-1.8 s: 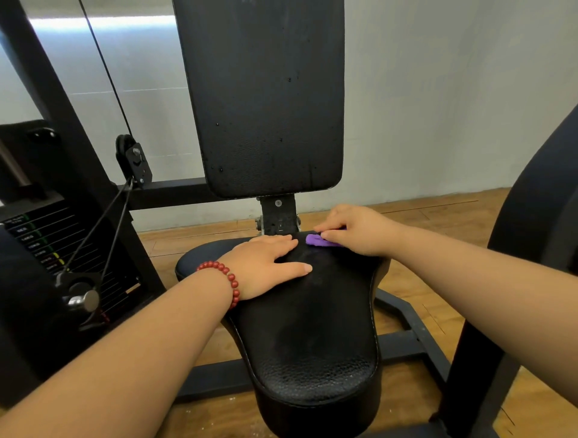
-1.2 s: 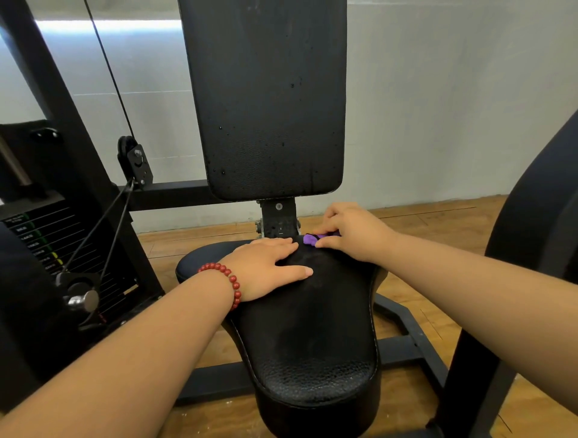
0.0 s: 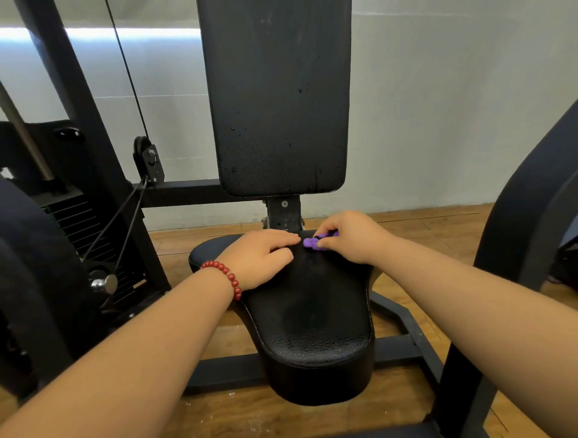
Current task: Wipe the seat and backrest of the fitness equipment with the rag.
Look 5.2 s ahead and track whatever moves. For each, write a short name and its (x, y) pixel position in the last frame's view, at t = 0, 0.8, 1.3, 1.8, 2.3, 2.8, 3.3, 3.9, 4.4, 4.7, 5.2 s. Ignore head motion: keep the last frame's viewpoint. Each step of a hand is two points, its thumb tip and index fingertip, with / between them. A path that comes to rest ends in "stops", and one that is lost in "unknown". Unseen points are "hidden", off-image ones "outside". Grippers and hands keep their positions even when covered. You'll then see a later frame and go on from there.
purple rag: (316, 242) (315, 279) (301, 284) (292, 294) (282, 293) (276, 266) (308, 239) (289, 237) (279, 247) (288, 228) (274, 229)
left hand: (289, 249)/(301, 234) (279, 260)/(290, 247) (256, 262)/(268, 244) (249, 260)/(266, 246) (248, 265)/(264, 250) (241, 272)/(253, 253) (249, 250)/(256, 237) (248, 249)/(255, 234) (245, 250)/(254, 234) (245, 248)/(254, 234) (240, 249)/(251, 230)
right hand: (313, 243)/(310, 238) (312, 280)/(300, 277) (298, 284)/(284, 281) (290, 293)/(274, 291) (280, 290)/(266, 287) (274, 266)/(265, 261) (305, 241)/(308, 242) (290, 237)/(285, 235) (281, 246)/(274, 242) (288, 230)/(286, 229) (274, 229)/(272, 226)

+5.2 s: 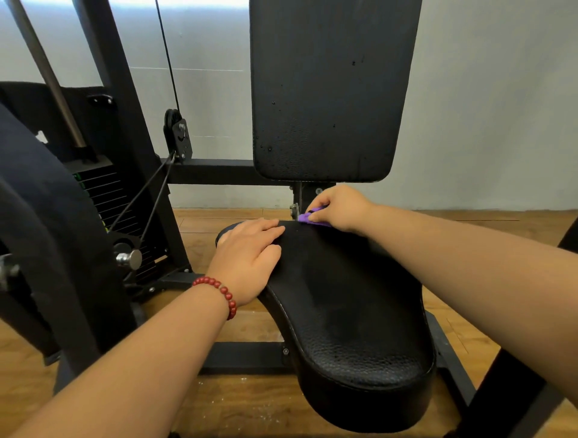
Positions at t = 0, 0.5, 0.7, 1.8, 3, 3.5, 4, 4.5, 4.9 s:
purple rag: (309, 218) (302, 218) (301, 243) (289, 237) (260, 237) (239, 238) (242, 250) (261, 268) (271, 266)
left hand: (274, 236)/(285, 217) (267, 237)/(270, 209) (265, 237)/(269, 211) (249, 234)/(243, 209) (226, 236)/(215, 220) (216, 238)/(215, 222) (217, 259)/(215, 225) (222, 239)/(219, 221) (243, 262)/(251, 236)
right hand: (308, 217)/(306, 214) (300, 217)/(299, 213) (303, 242)/(294, 236) (291, 237)/(283, 232) (259, 235)/(250, 229) (238, 233)/(230, 229) (242, 247)/(230, 245) (263, 265)/(251, 263) (271, 266)/(260, 264)

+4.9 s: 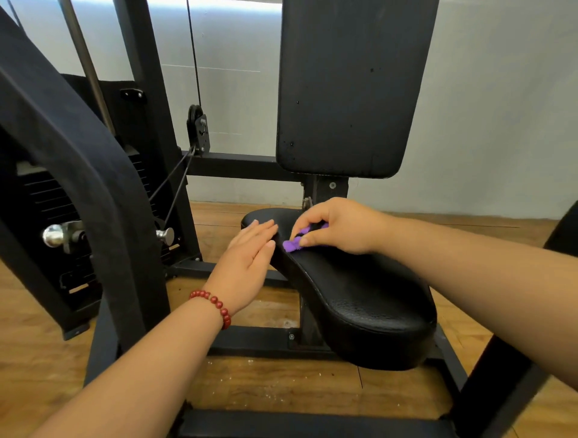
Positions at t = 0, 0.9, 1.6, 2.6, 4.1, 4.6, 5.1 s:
purple rag: (296, 242) (329, 256) (366, 316) (426, 363) (439, 327) (433, 325) (439, 309)
left hand: (270, 239)/(277, 218) (306, 269)/(314, 238) (313, 276)/(321, 247) (347, 308)/(372, 279) (421, 313)/(406, 272) (428, 297)/(418, 270) (424, 298)/(417, 271)
right hand: (296, 242)/(287, 239) (322, 255)/(313, 251) (363, 312)/(347, 306) (428, 348)/(438, 340) (453, 293)/(451, 291) (439, 295)/(429, 296) (444, 293)/(434, 291)

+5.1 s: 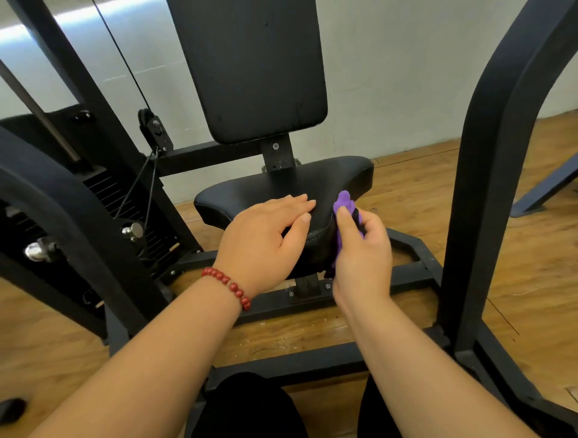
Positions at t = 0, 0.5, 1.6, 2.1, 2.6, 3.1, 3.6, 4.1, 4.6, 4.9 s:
purple rag: (343, 221) (341, 236) (356, 191) (358, 189) (356, 190) (360, 195) (370, 162) (371, 182) (373, 167) (363, 159)
left hand: (305, 212)/(315, 195) (305, 214)/(315, 197) (329, 196)/(339, 178) (339, 180)/(341, 164) (342, 176)/(346, 157) (353, 157)/(350, 145) (353, 160)/(351, 146) (352, 158)/(351, 144) (353, 145)/(351, 144) (354, 145)/(351, 145)
right hand: (342, 206)/(338, 208) (343, 216)/(336, 215) (356, 174)/(353, 178) (357, 172)/(355, 177) (357, 174)/(357, 179) (361, 179)/(356, 187) (375, 151)/(372, 148) (368, 164)/(366, 162) (366, 155)/(362, 152) (345, 151)/(345, 150)

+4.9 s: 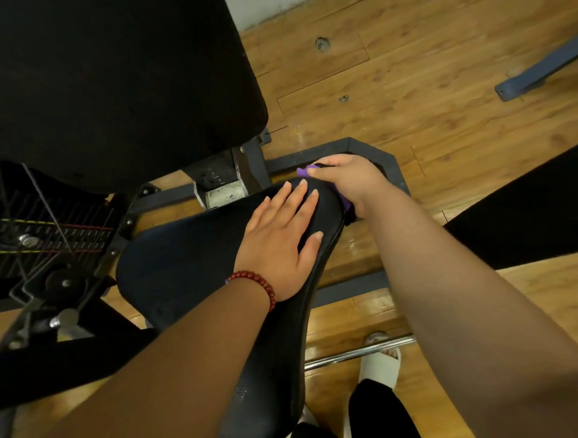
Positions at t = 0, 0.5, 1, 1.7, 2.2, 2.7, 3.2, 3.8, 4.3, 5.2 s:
purple rag: (332, 188) (330, 184) (340, 194) (354, 222) (284, 291) (157, 375) (162, 393) (200, 394) (200, 384) (225, 421)
left hand: (320, 227)/(314, 183) (318, 226)/(312, 186) (317, 224)/(311, 187) (315, 222)/(311, 184) (255, 279)/(286, 253) (129, 352)/(140, 344) (129, 380)/(123, 359) (171, 398)/(192, 369) (177, 388)/(181, 361) (183, 414)/(182, 382)
right hand: (306, 170)/(305, 167) (300, 170)/(298, 168) (318, 174)/(313, 175) (349, 189)/(343, 185) (288, 249)/(284, 246) (175, 352)/(175, 335) (193, 391)/(193, 358) (200, 387)/(193, 365) (201, 385)/(194, 364) (189, 403)/(192, 369)

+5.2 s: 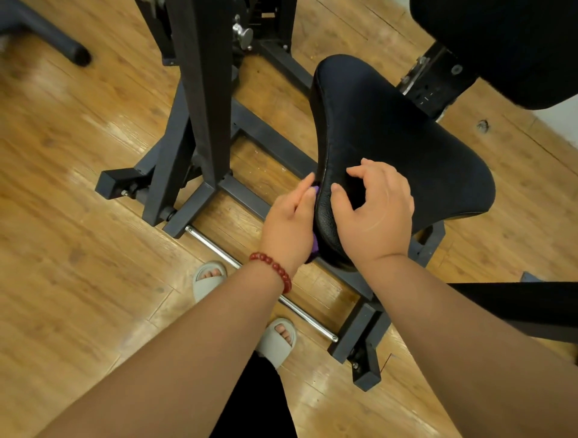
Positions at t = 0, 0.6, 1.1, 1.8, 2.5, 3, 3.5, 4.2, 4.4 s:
purple rag: (315, 221) (315, 193) (312, 182) (311, 166) (321, 141) (308, 152) (308, 141) (308, 112) (312, 119)
left hand: (309, 185)/(314, 170) (307, 170)/(312, 156) (310, 158)/(327, 165) (315, 157)/(318, 135) (317, 127)/(313, 108) (318, 141)/(317, 135) (314, 123)/(313, 136) (310, 93)/(312, 108) (314, 99)/(316, 115)
right hand: (337, 181)/(348, 169) (339, 181)/(347, 169) (340, 181)/(346, 168) (335, 151)/(342, 137) (341, 147)/(345, 137) (342, 147)/(344, 138) (342, 148)/(345, 137) (334, 134)/(340, 112) (330, 113)/(337, 93)

